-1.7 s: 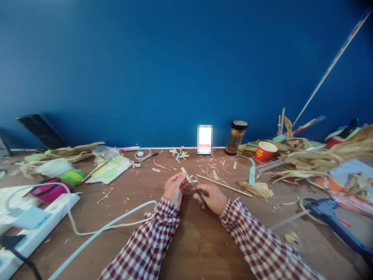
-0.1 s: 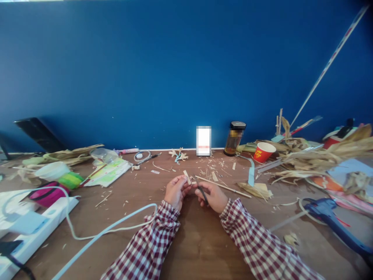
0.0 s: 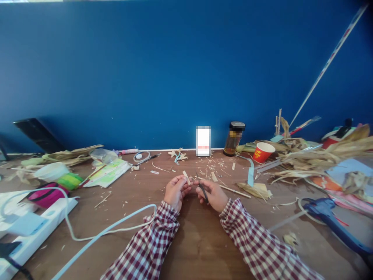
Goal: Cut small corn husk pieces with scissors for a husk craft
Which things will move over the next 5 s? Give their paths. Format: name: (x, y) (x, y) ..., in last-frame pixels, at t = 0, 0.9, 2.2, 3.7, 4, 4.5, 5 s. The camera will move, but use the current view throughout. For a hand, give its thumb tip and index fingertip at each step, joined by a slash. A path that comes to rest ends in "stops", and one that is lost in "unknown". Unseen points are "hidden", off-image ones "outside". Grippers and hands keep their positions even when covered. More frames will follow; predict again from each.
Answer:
dark metal scissors: (202, 188) (209, 179) (204, 183) (197, 192) stops
small pale corn husk piece: (186, 177) (196, 183) (194, 182) (188, 179) stops
left hand: (187, 177)/(186, 177) (195, 181)/(192, 176) (194, 180)/(192, 179) (189, 177)/(187, 178) stops
right hand: (196, 189)/(193, 184) (201, 181)/(203, 175) (199, 185)/(199, 175) (193, 196)/(188, 190) stops

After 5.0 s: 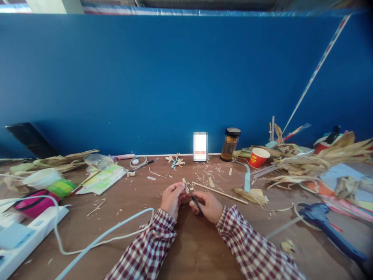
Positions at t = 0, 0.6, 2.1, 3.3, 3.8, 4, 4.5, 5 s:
dark metal scissors: (194, 198) (194, 198) (195, 198) (201, 191) (202, 188) (203, 187) (196, 199) (195, 199)
small pale corn husk piece: (185, 185) (185, 185) (185, 186) (190, 188) (192, 187) (190, 187) (179, 180) (181, 181)
left hand: (186, 183)/(185, 184) (186, 183)/(185, 184) (185, 183)/(184, 183) (194, 189)/(192, 185) (196, 191)/(194, 194) (193, 188)/(191, 192) (181, 180)/(180, 183) (183, 182)/(182, 183)
right hand: (190, 203)/(185, 197) (190, 203)/(185, 197) (190, 202)/(186, 198) (194, 195)/(194, 185) (195, 193)/(196, 182) (196, 192)/(195, 184) (191, 202)/(188, 199) (191, 203)/(188, 200)

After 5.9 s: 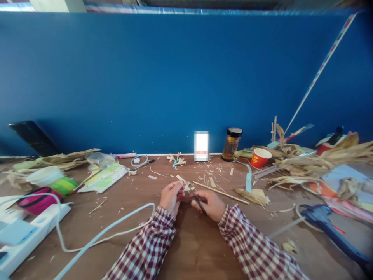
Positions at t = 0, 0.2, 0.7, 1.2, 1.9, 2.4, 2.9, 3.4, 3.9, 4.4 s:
dark metal scissors: (196, 198) (196, 198) (196, 199) (198, 196) (197, 197) (197, 196) (198, 196) (201, 192) (206, 185) (203, 189)
small pale corn husk piece: (182, 180) (181, 180) (181, 181) (187, 182) (188, 184) (188, 184) (188, 184) (187, 184) (191, 192) (191, 187)
left hand: (184, 181)/(183, 183) (184, 181)/(183, 183) (184, 181)/(183, 183) (190, 185)/(188, 185) (190, 184)/(188, 187) (190, 184)/(188, 187) (190, 184)/(188, 187) (191, 185)/(188, 187) (199, 195)/(195, 195) (196, 189)/(191, 192)
right hand: (192, 203)/(189, 199) (192, 202)/(189, 199) (192, 202)/(189, 198) (193, 199)/(190, 194) (193, 200)/(189, 197) (192, 200)/(189, 197) (192, 200)/(190, 198) (195, 195)/(193, 188) (199, 191)/(200, 179) (197, 194)/(196, 183)

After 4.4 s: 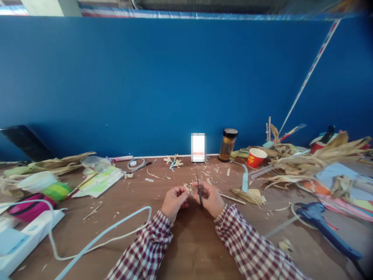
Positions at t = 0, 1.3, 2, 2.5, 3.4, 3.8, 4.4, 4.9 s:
dark metal scissors: (199, 191) (193, 200) stops
small pale corn husk piece: (187, 189) (176, 181) stops
left hand: (192, 191)/(188, 194) (178, 181)/(177, 183) (180, 182)/(179, 184) stops
right hand: (193, 196)/(193, 185) (188, 205)/(185, 201) stops

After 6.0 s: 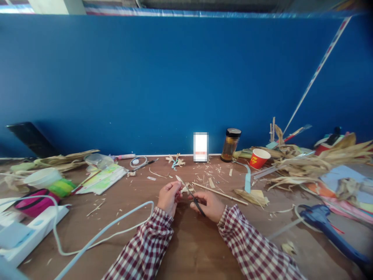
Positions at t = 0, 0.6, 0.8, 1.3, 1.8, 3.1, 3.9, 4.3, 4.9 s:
dark metal scissors: (195, 200) (198, 196) (200, 194) (199, 193) (200, 192) (199, 191) (205, 186) stops
small tan corn husk strip: (184, 189) (184, 189) (184, 189) (184, 189) (184, 189) (189, 191) (193, 191) stops
left hand: (183, 181)/(181, 184) (179, 181)/(177, 182) (176, 186)/(175, 184) (166, 184)/(167, 183) (176, 187)/(176, 187) (189, 186)/(187, 186) (192, 194)/(196, 195) (194, 193)/(196, 191) (197, 196)/(197, 198)
right hand: (191, 205)/(187, 198) (192, 199)/(190, 194) (194, 194)/(192, 190) (193, 194)/(192, 190) (194, 192)/(193, 189) (194, 195)/(192, 187) (199, 188)/(200, 180) stops

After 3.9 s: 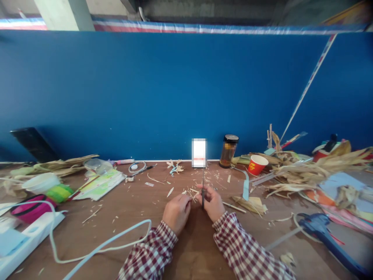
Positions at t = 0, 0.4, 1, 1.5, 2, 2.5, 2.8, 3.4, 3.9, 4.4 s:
dark metal scissors: (203, 193) (202, 195) (202, 194) (201, 195) (202, 194) (206, 191) (192, 205) stops
small tan corn husk strip: (191, 198) (192, 198) (192, 200) (192, 200) (192, 200) (187, 197) (182, 195) (183, 196) stops
left hand: (189, 201)/(194, 202) (192, 200)/(193, 198) (195, 203)/(195, 205) (195, 202)/(194, 203) (194, 203)/(194, 205) (191, 198)/(190, 199) (184, 188)/(182, 190) (186, 191)/(184, 193) stops
right hand: (196, 195)/(197, 187) (195, 197)/(196, 186) (195, 197)/(196, 186) (194, 197)/(196, 186) (195, 197)/(196, 186) (197, 194)/(199, 185) (187, 210)/(184, 202) stops

